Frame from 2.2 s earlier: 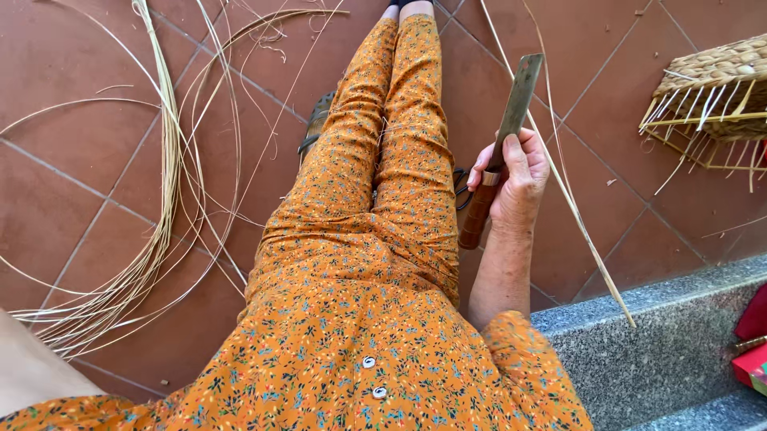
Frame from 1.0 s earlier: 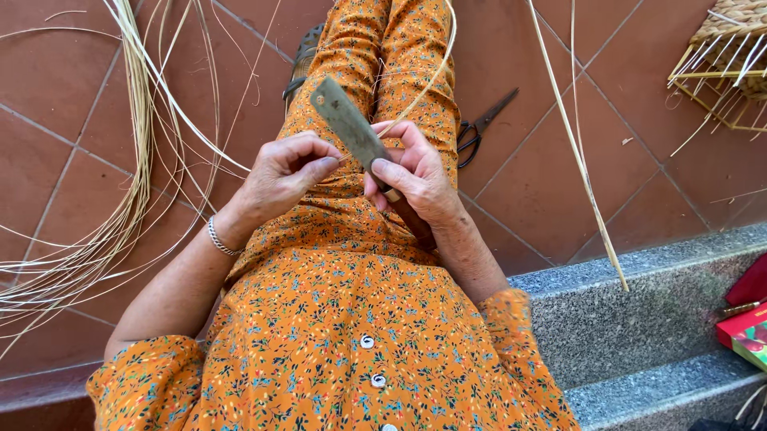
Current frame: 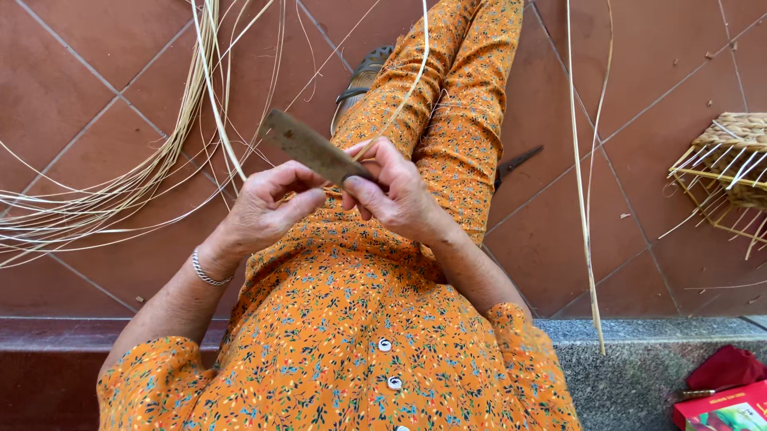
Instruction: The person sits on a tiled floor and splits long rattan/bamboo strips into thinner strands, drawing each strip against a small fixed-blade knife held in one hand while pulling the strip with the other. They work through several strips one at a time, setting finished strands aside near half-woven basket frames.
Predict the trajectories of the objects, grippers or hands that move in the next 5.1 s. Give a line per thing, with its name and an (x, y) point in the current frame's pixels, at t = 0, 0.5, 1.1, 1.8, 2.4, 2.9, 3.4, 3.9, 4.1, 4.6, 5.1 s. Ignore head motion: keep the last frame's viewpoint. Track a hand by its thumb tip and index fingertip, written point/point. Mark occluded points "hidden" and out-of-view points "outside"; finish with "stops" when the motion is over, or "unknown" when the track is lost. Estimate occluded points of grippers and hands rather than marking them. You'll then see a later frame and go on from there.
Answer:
wooden-handled knife: (342, 171) (364, 143) (379, 115) (500, 116) (578, 166) (495, 157) (496, 162) (428, 167) (447, 163) (497, 152) (488, 150)
long rattan strip: (383, 129) (400, 108) (303, 159) (321, 144) (399, 108) (413, 132) (403, 126) (403, 154) (399, 154) (387, 142) (379, 135)
left hand: (317, 195)/(323, 182) (294, 199)/(298, 196) (222, 203)/(229, 199) (186, 169)/(193, 166) (329, 128)/(334, 129) (384, 139)/(391, 118) (371, 132)/(368, 129) (388, 156)/(388, 156) (365, 159)/(367, 162) (314, 146)/(317, 151) (284, 138)/(290, 144)
right hand: (353, 180)/(349, 158) (373, 153)/(374, 133) (386, 121)/(393, 106) (503, 110)/(513, 104) (600, 147)/(589, 120) (498, 152)/(499, 124) (509, 153)/(501, 124) (428, 165)/(432, 153) (449, 162)/(455, 152) (497, 149)/(504, 138) (490, 146)/(497, 134)

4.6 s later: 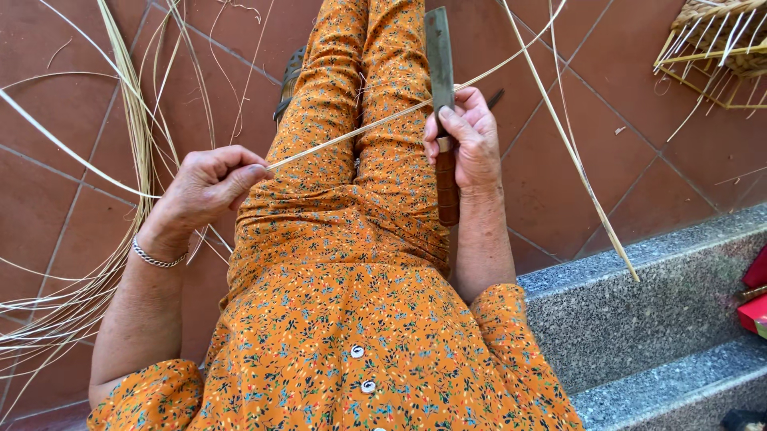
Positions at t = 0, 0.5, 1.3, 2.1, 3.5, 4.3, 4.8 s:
wooden-handled knife: (443, 114) (434, 114) (502, 103) (501, 108) (453, 113) (406, 132) (449, 107)
long rattan strip: (330, 142) (318, 139) (308, 95) (335, 107) (361, 113) (368, 127) (344, 127)
left hand: (262, 171)/(268, 174) (230, 174)/(239, 177) (243, 132)/(251, 138) (275, 160)/(283, 157) (253, 172)/(258, 165) (268, 183)/(276, 176) (202, 190)/(211, 184)
right hand: (441, 110)/(447, 96) (433, 110)/(438, 95) (505, 94)/(495, 62) (508, 91)/(494, 57) (454, 106)/(446, 74) (405, 128)/(409, 113) (453, 98)/(455, 83)

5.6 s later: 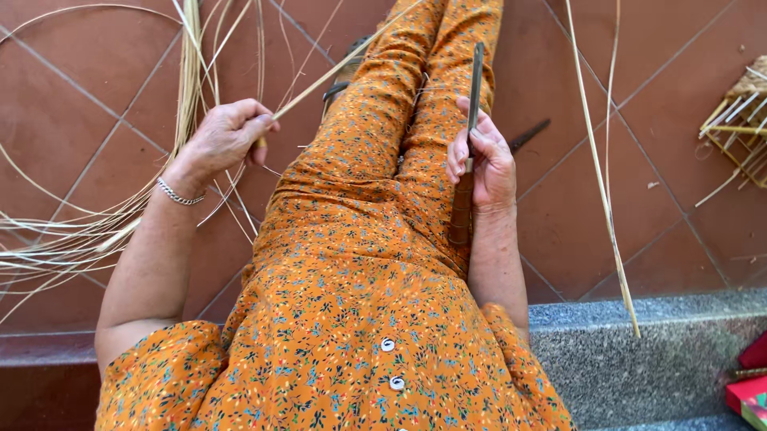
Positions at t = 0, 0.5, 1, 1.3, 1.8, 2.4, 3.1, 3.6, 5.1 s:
wooden-handled knife: (470, 144) (469, 156) (449, 163) (467, 161) (476, 167) (482, 180) (468, 195) (465, 193) (461, 198)
long rattan strip: (324, 79) (292, 80) (258, 81) (236, 81) (282, 90) (289, 100) (293, 130) (290, 138) (286, 152)
right hand: (477, 131)/(462, 101) (477, 139)/(463, 111) (451, 140)/(437, 113) (490, 141)/(459, 112) (498, 165)/(466, 125) (505, 193)/(463, 144) (494, 212)/(449, 166) (488, 210)/(447, 167) (480, 219)/(443, 178)

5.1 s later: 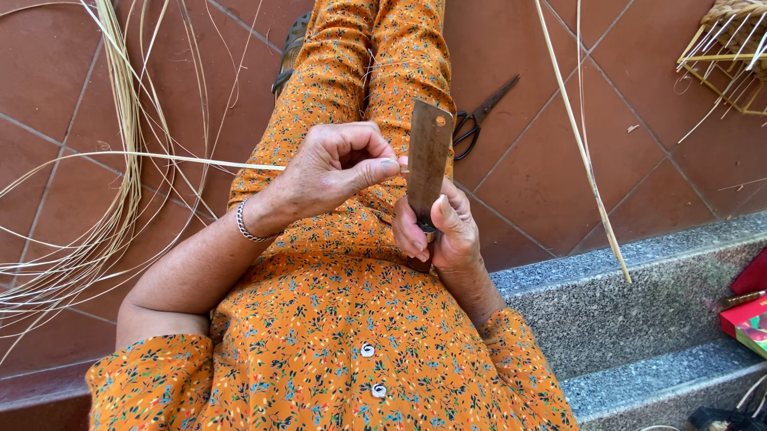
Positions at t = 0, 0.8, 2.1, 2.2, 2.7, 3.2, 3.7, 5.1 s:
long rattan strip: (234, 164) (233, 143) (238, 177) (238, 177) (238, 158) (237, 160) (236, 149) (237, 141)
left hand: (393, 167)/(387, 172) (394, 169)/(385, 164) (395, 174)/(389, 171) (396, 175)/(390, 172) (400, 180)/(393, 171) (398, 182)/(393, 173) (397, 185)/(396, 175) (393, 187)/(390, 179)

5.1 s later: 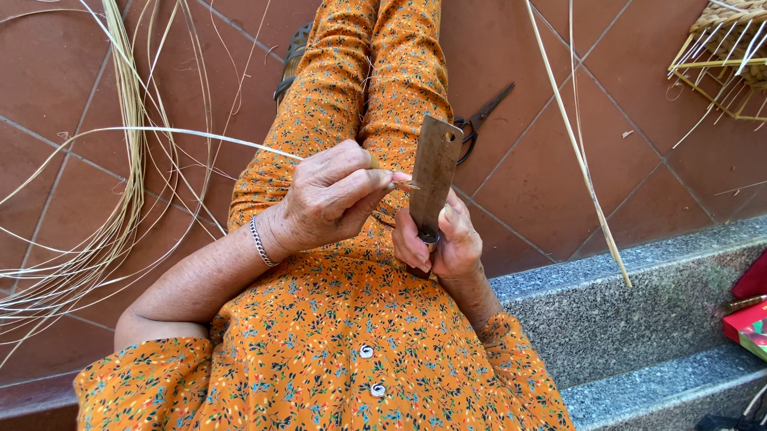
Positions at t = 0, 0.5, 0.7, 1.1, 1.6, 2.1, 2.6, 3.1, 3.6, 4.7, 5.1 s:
wooden-handled knife: (429, 194) (425, 193) (424, 192) (422, 187) (418, 183) (420, 179) (417, 181) (410, 175) (409, 179) (407, 174) (406, 171)
long rattan strip: (240, 141) (239, 142) (239, 142) (238, 147) (236, 148) (239, 143) (240, 154) (239, 172) (232, 163) (235, 171) (233, 158)
left hand: (393, 187)/(390, 178) (391, 187)/(389, 179) (391, 186)/(384, 180) (388, 184)/(381, 180) (387, 178)/(377, 176) (388, 173)/(374, 167) (389, 178)/(368, 176) (383, 171)/(374, 169) (377, 171)/(365, 171) (376, 166)/(373, 167) (381, 162)/(365, 166)
right hand: (451, 209)/(400, 173) (449, 207)/(401, 174) (449, 205)/(401, 173) (448, 202)/(398, 170) (444, 195)/(397, 167) (446, 193)/(394, 161) (442, 192)/(391, 167) (436, 182)/(390, 163) (437, 187)/(383, 161) (430, 174)/(387, 159) (431, 168)/(381, 158)

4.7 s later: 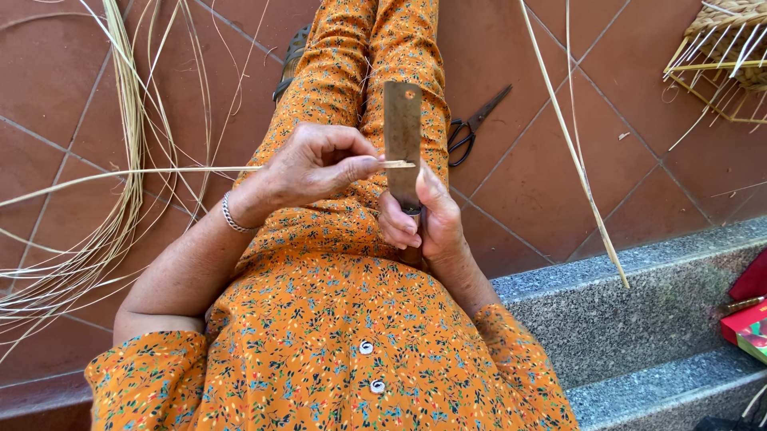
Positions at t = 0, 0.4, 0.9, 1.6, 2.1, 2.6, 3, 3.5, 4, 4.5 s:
wooden-handled knife: (405, 172) (404, 170) (400, 168) (392, 175) (409, 170) (434, 159) (457, 150) (464, 156) (476, 150) (452, 145)
long rattan strip: (234, 169) (232, 157) (235, 170) (249, 150) (248, 154) (233, 157) (292, 167) (248, 160) (237, 147) (254, 137)
left hand: (374, 165)/(371, 166) (379, 161)/(363, 165) (378, 159)/(365, 162) (397, 175)/(359, 173) (365, 183)/(363, 191) (312, 184)/(315, 193) (269, 158)/(293, 176) (360, 148)/(361, 141) (341, 131)/(340, 125) (352, 137)/(353, 129)
right hand: (427, 172)/(385, 158) (429, 167)/(379, 157) (423, 164)/(382, 158) (407, 174)/(388, 174) (434, 165)/(398, 164) (459, 146)/(418, 136) (491, 134)/(447, 122) (505, 143)/(452, 107) (463, 138)/(504, 112) (449, 163)/(485, 129)

